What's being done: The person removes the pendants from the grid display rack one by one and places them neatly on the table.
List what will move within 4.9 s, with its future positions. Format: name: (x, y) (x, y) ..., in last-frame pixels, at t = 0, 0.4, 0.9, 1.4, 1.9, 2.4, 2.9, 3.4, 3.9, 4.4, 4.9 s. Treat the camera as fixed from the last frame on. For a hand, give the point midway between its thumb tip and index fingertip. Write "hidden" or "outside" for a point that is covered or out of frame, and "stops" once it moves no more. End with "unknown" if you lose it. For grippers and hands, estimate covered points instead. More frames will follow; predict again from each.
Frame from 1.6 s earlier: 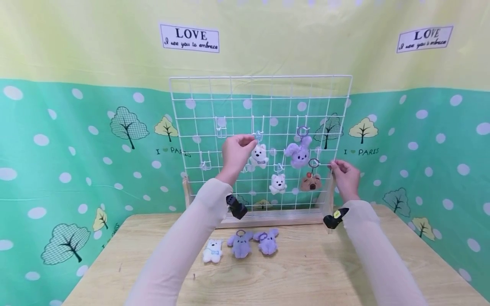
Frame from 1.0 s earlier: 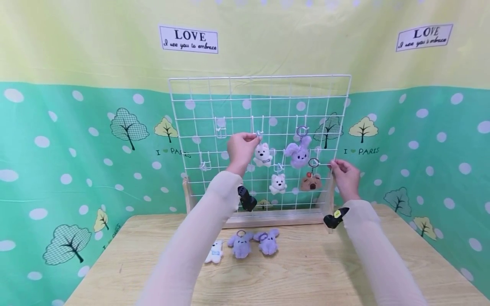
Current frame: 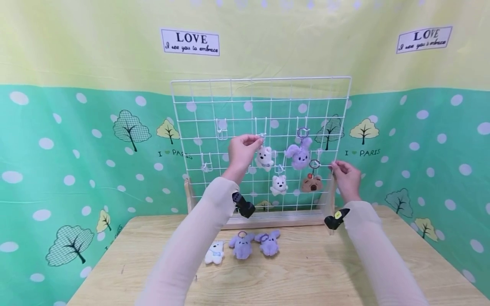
white plush bear pendant with blue bow: (265, 157) (265, 158) (258, 166) (233, 185) (221, 202) (211, 217) (199, 234) (190, 252) (192, 257) (196, 251) (197, 250)
left hand: (260, 138) (262, 139) (254, 145) (227, 165) (213, 187) (203, 202) (191, 221) (179, 240) (185, 241) (191, 235) (192, 235)

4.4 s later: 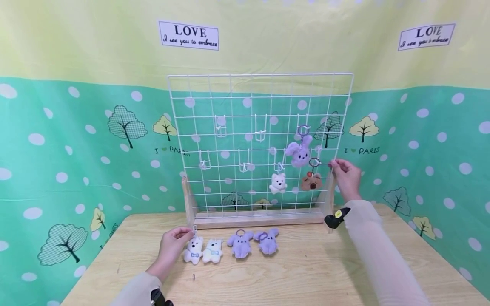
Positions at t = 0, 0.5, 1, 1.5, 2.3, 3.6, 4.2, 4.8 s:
left hand: (188, 234) (189, 234) (192, 234) (206, 220) (253, 198) (277, 169) stops

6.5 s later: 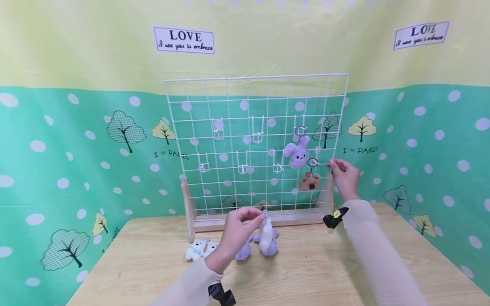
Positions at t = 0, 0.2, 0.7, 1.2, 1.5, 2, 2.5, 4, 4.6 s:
white plush bear pendant with blue bow: (266, 235) (263, 244) (256, 270) (264, 278) (265, 274) (260, 272) (259, 271) stops
left hand: (262, 218) (259, 229) (253, 257) (261, 262) (263, 260) (255, 257) (253, 251) (279, 180) (286, 162)

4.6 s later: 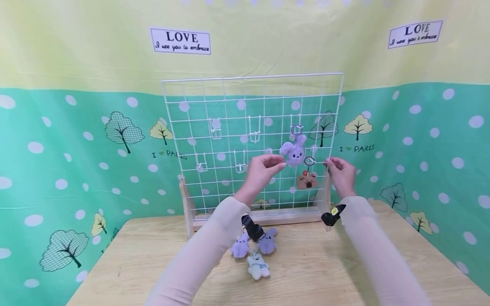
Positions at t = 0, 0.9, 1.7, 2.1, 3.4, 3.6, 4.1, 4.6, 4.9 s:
purple plush bunny pendant: (295, 154) (295, 154) (295, 154) (298, 153) (302, 154) (306, 153) (295, 171) (268, 211) (250, 233)
left hand: (283, 161) (290, 143) (293, 135) (296, 135) (301, 132) (302, 132) (290, 148) (263, 192) (247, 215)

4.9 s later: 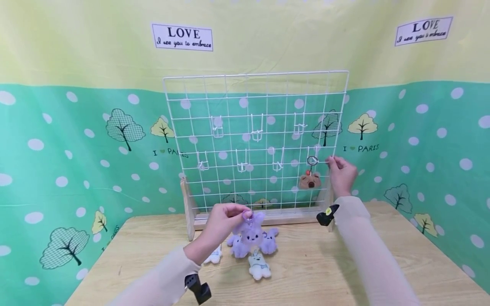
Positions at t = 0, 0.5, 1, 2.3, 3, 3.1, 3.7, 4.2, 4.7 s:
purple plush bunny pendant: (251, 233) (235, 261) (234, 280) (230, 279) (229, 277) (229, 277) (230, 270) stops
left hand: (249, 215) (233, 244) (231, 263) (226, 260) (222, 251) (222, 250) (231, 234) (262, 211) (284, 194)

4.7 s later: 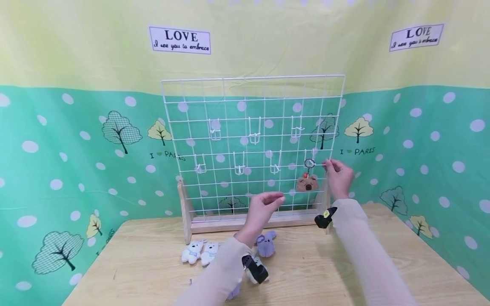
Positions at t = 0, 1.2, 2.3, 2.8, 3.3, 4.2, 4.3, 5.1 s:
brown plush capybara pendant: (307, 184) (307, 184) (312, 183) (314, 183) (315, 183) (314, 190) (314, 195) (281, 218)
left hand: (282, 197) (304, 173) (305, 165) (309, 164) (309, 164) (311, 169) (310, 171) (274, 194)

